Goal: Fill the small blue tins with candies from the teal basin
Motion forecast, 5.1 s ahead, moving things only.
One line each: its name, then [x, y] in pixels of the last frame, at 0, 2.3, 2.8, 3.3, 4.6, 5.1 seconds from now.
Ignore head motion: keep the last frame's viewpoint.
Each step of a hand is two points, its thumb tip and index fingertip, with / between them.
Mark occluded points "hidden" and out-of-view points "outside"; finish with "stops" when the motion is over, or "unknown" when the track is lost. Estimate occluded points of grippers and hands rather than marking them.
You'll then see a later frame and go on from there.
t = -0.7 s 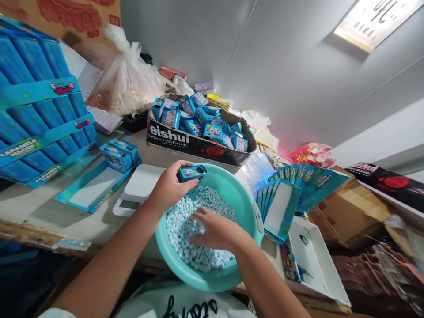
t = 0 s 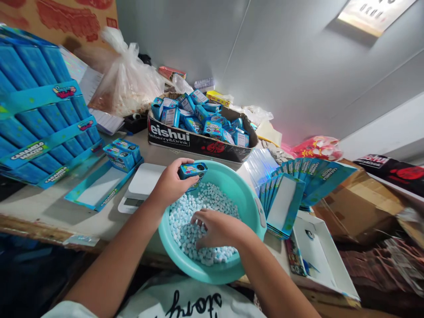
small blue candy tin: [193, 170] hidden hidden [190, 169] [191, 167] [198, 182]

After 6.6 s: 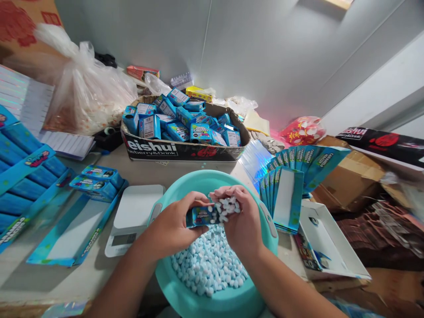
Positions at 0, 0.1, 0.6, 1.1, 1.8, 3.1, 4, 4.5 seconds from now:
small blue candy tin: [202, 216] [202, 216] [197, 215] [202, 217] [118, 203] [134, 206] [143, 208] [145, 212]
left hand: [207, 228]/[211, 207] [207, 228]/[209, 205] [205, 223]/[215, 222] [206, 228]/[215, 221] [120, 208]/[116, 190] [21, 281]/[10, 285] [133, 227]/[147, 208] [144, 242]/[171, 227]
right hand: [233, 190]/[230, 196] [232, 190]/[228, 196] [236, 187]/[228, 199] [268, 186]/[244, 175] [215, 230]/[208, 212] [220, 254]/[214, 255] [218, 259]/[207, 247] [216, 253]/[209, 243]

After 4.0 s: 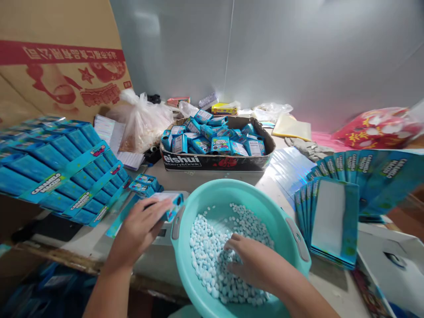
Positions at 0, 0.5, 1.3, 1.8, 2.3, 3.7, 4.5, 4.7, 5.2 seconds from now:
small blue candy tin: [171, 207] [172, 209] [157, 205] [163, 207] stops
left hand: [163, 219]/[171, 205] [169, 230]/[188, 222] [158, 208]/[146, 196] [116, 223]/[96, 219] unknown
right hand: [233, 266]/[224, 253] [231, 259]/[226, 249] [230, 258]/[225, 250] [236, 273]/[228, 262] [232, 261]/[232, 268] [238, 261]/[234, 266] [240, 262]/[236, 264] [239, 263]/[230, 260] [239, 258]/[224, 249]

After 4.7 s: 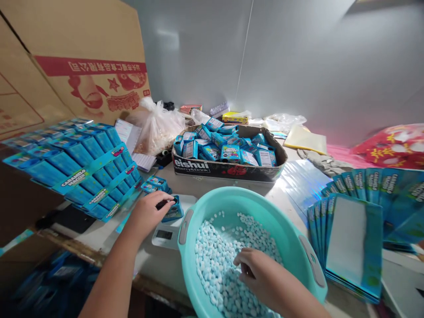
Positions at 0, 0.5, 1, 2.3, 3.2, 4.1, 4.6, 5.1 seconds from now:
left hand: [174, 202]/[174, 202] [191, 220]/[190, 207] [216, 290]/[221, 293] [170, 203]/[174, 204] [152, 213]/[141, 217] [158, 209]/[159, 207] [214, 257]/[212, 249] [215, 283]/[215, 283]
right hand: [245, 276]/[235, 272] [245, 271]/[230, 259] [241, 264]/[230, 253] [240, 261]/[230, 253] [240, 265]/[228, 258] [238, 268]/[225, 266] [246, 296]/[236, 280] [248, 293]/[242, 288]

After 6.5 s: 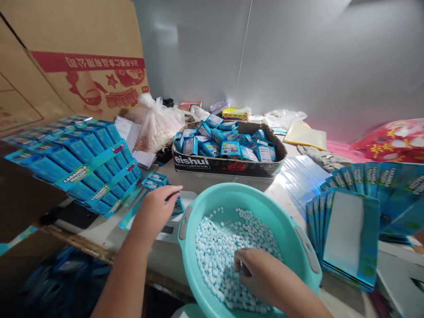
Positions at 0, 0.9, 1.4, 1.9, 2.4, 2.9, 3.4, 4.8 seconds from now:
left hand: [181, 194]/[186, 189] [237, 260]/[232, 257] [166, 194]/[165, 193] [242, 272]/[241, 264] [236, 285]/[232, 274] [237, 285]/[232, 275] [225, 252]/[234, 246] [234, 296]/[230, 276]
right hand: [248, 277]/[240, 272] [242, 266]/[238, 264] [241, 267]/[239, 262] [244, 261]/[239, 259] [241, 263]/[237, 256] [241, 264]/[237, 256] [243, 264]/[237, 257] [240, 259]/[237, 256]

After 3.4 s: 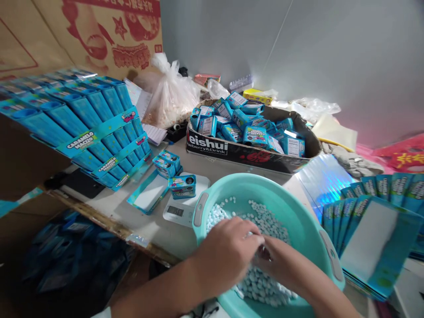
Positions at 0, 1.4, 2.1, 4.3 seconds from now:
left hand: [248, 248]/[258, 244] [249, 289]/[243, 268] [229, 223]/[238, 216] [268, 149]/[256, 142]
right hand: [255, 257]/[248, 249] [252, 251]/[247, 248] [249, 251]/[246, 246] [236, 269]/[229, 258]

